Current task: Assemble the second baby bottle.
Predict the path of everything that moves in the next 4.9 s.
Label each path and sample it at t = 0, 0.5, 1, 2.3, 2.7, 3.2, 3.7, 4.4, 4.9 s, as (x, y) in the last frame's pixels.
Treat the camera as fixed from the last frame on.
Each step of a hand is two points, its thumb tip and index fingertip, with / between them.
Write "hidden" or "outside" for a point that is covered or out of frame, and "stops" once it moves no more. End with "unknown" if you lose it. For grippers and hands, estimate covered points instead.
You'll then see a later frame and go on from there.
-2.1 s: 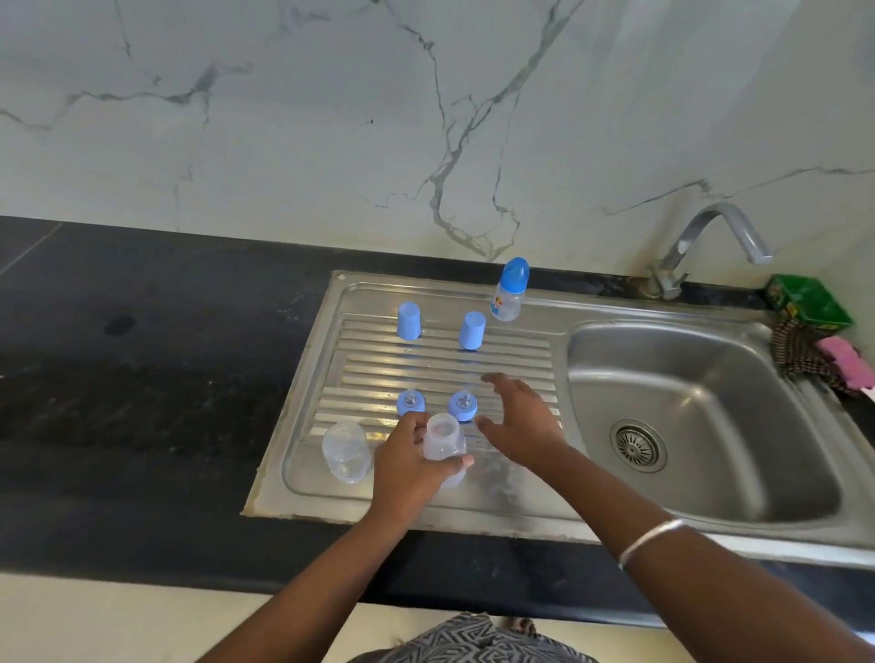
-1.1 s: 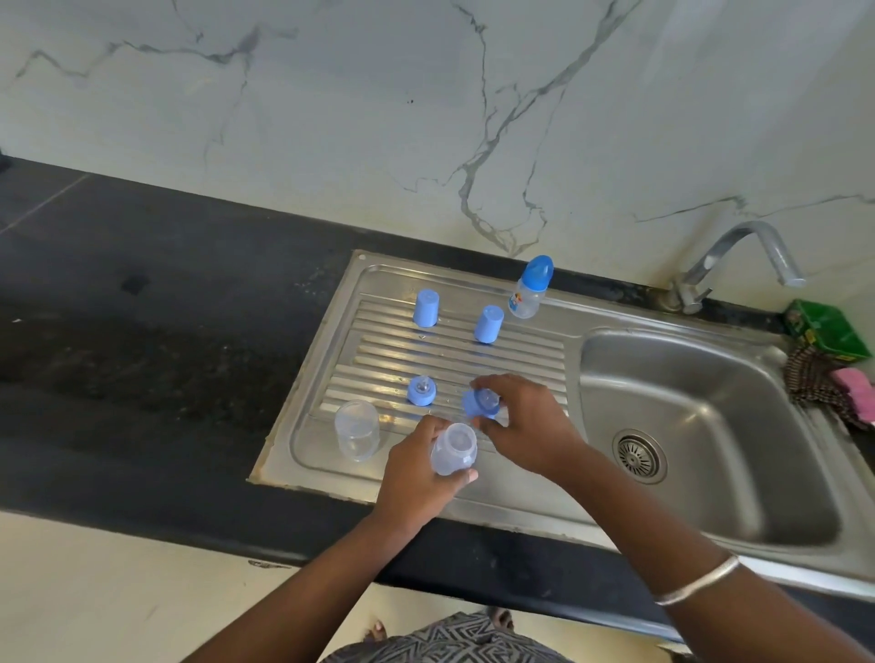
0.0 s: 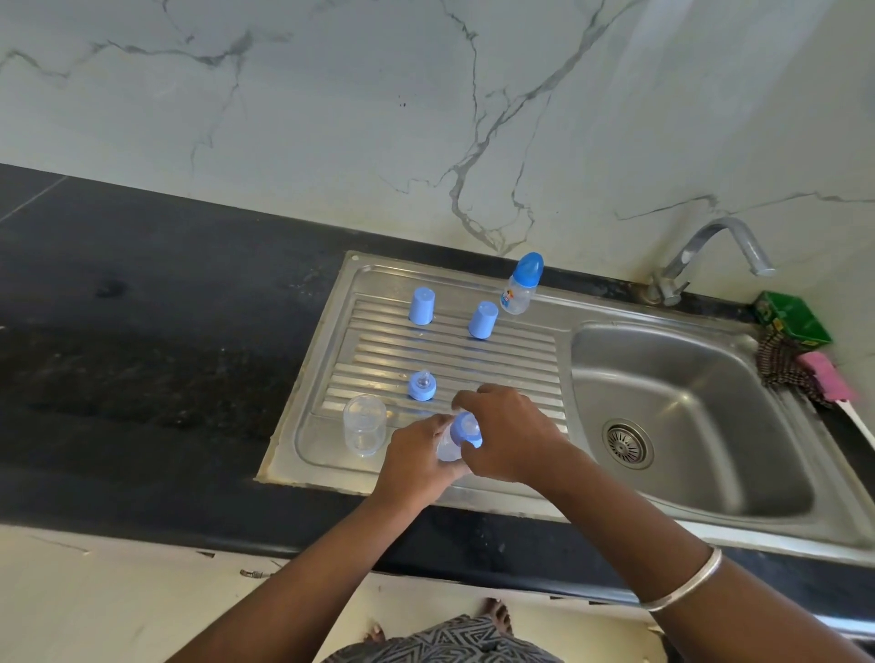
clear baby bottle body: (448, 444) (448, 445) (449, 446) (450, 450) (449, 453) (465, 453) (466, 452) (464, 453) (460, 454)
light blue bottle cap: (483, 320) (483, 320) (483, 320) (483, 320) (483, 320) (483, 320) (477, 317) (486, 388) (480, 421)
right hand: (467, 443)/(462, 421) (465, 439)/(466, 422) (450, 426)/(485, 425) (459, 437)/(486, 427) (453, 439)/(477, 426) (481, 362)/(482, 361) (474, 327)/(478, 297) (492, 385)/(491, 374) (486, 425)/(470, 399)

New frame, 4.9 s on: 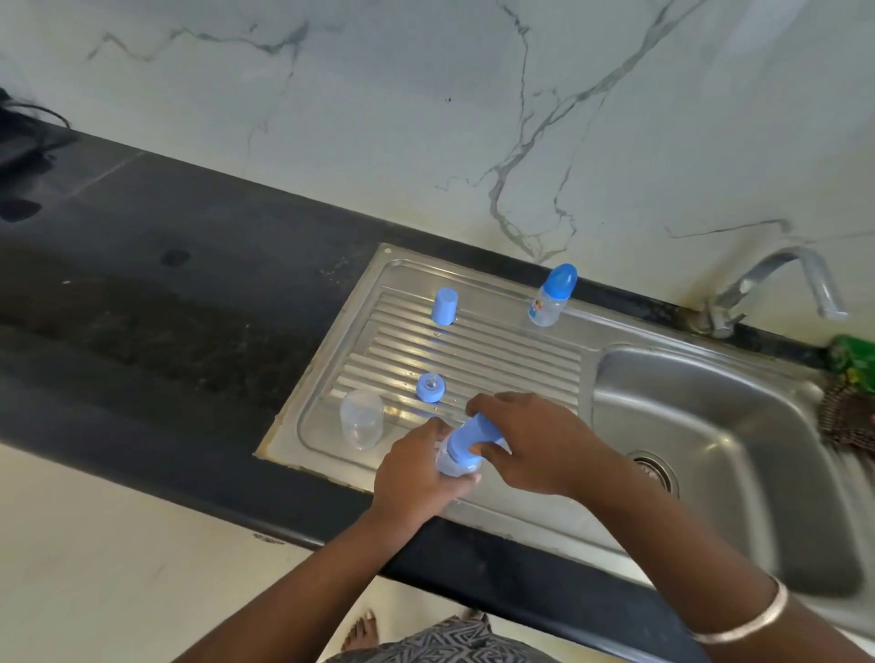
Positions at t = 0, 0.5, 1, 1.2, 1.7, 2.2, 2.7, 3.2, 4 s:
clear baby bottle body: (451, 463) (450, 459) (450, 461) (448, 459) (448, 458) (447, 458) (479, 435) (519, 350) (496, 288)
light blue bottle cap: (476, 433) (465, 438) (464, 435) (463, 435) (462, 437) (465, 434) (482, 397) (532, 318) (501, 259)
left hand: (481, 477)/(457, 442) (478, 476)/(460, 442) (483, 476)/(457, 451) (478, 478)/(457, 450) (477, 479)/(453, 451) (478, 475)/(452, 450) (504, 444)/(486, 412) (498, 423)/(491, 392) (481, 459)/(462, 441)
right hand: (477, 440)/(466, 410) (472, 449)/(460, 432) (450, 426)/(478, 444) (454, 449)/(470, 417) (456, 445)/(477, 422) (449, 439)/(479, 403) (498, 456)/(500, 389) (507, 366)/(523, 332) (487, 300)/(503, 278)

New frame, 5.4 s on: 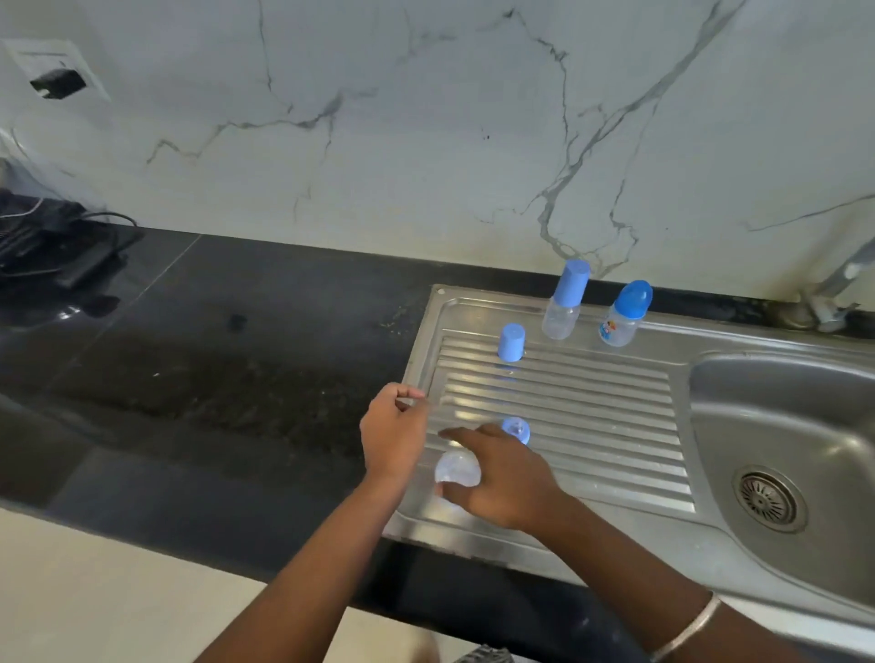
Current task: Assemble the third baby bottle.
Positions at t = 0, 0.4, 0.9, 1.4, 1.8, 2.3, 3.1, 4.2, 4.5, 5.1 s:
clear baby bottle body: (457, 474) (466, 448) (466, 446) (472, 473) stops
blue collar with teat: (515, 431) (515, 431) (515, 431) (511, 425) (509, 416) (483, 453) (472, 459) stops
left hand: (422, 401)/(425, 395) (430, 418)/(429, 434) (481, 441)/(460, 417) (494, 499)/(474, 457) (496, 499)/(475, 452) (492, 491)/(475, 440) (486, 497)/(480, 448) (484, 503)/(479, 459) (485, 501)/(471, 452) (488, 501)/(478, 458)
right hand: (439, 486)/(443, 428) (454, 454)/(475, 438) (512, 417)/(514, 408) (505, 437)/(501, 406) (496, 428)/(506, 405) (499, 468)/(476, 453) (461, 474)/(482, 465) (438, 465)/(488, 454) (480, 483)/(473, 465) (458, 471)/(490, 468)

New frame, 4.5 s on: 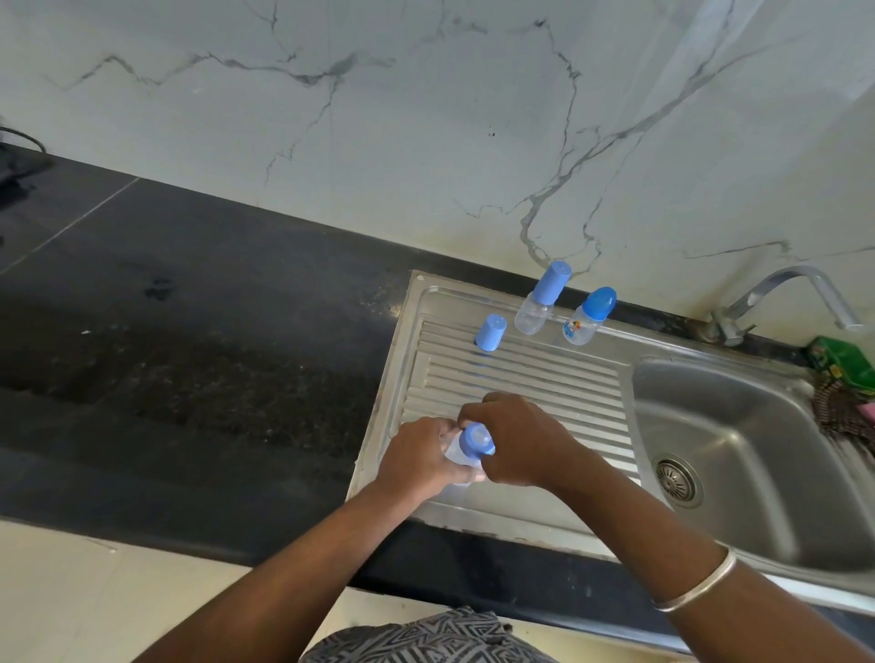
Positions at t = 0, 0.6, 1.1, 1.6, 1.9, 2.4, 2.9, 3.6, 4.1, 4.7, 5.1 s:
light blue bottle cap: (491, 332) (491, 332) (491, 332) (491, 332) (491, 332) (491, 332) (491, 332) (492, 332) (485, 328) (508, 383) (492, 430)
left hand: (482, 475)/(464, 431) (486, 475)/(472, 436) (483, 474)/(468, 432) (490, 474)/(475, 437) (481, 477)/(466, 430) (486, 473)/(469, 435) (484, 477)/(470, 450) (490, 477)/(467, 441) stops
right hand: (482, 457)/(478, 440) (460, 446)/(494, 443) (461, 450)/(481, 443) (460, 436)/(490, 438) (471, 453)/(472, 437) (469, 453)/(481, 444) (463, 451)/(485, 448) (487, 350)/(507, 321) (486, 337)/(489, 315) (497, 392)/(507, 365) (497, 446)/(488, 407)

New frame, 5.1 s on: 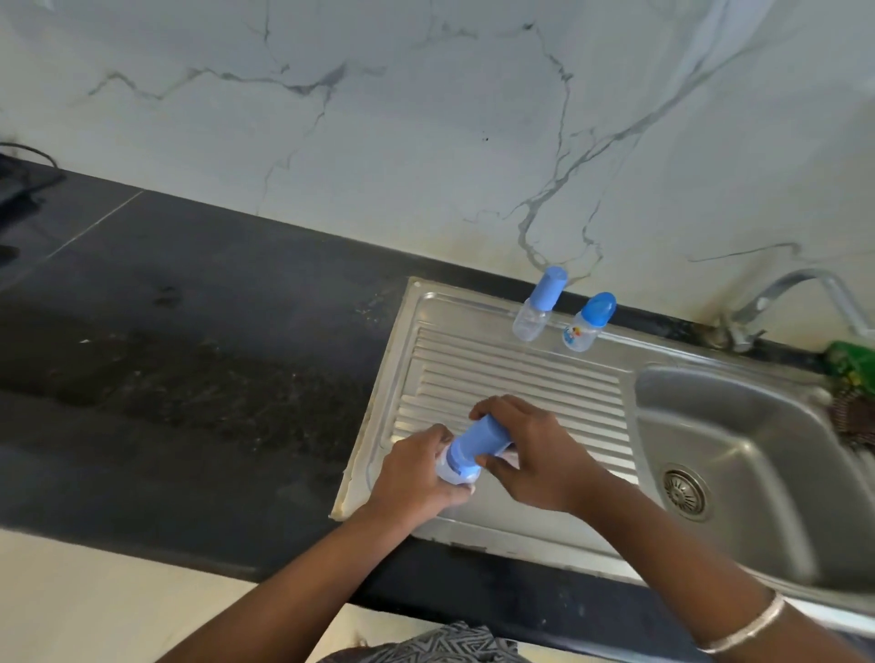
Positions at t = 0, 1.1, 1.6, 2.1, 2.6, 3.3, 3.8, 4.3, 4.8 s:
clear baby bottle body: (453, 469) (451, 467) (453, 467) (451, 468) (448, 466) (449, 466) (455, 469) (465, 469) (470, 448)
light blue bottle cap: (480, 440) (463, 446) (463, 441) (464, 443) (466, 441) (468, 446) (470, 445) (474, 445) (473, 404)
left hand: (477, 487)/(457, 453) (479, 485)/(462, 451) (477, 487)/(460, 453) (479, 486)/(461, 455) (470, 492)/(450, 470) (475, 488)/(452, 463) (464, 490)/(456, 448) (469, 492)/(460, 445) (489, 456)/(469, 419)
right hand: (483, 457)/(474, 417) (471, 461)/(459, 444) (441, 457)/(454, 405) (447, 443)/(473, 438) (452, 447)/(464, 423) (459, 460)/(465, 425) (454, 467)/(471, 426) (457, 466)/(475, 421) (463, 458)/(463, 408)

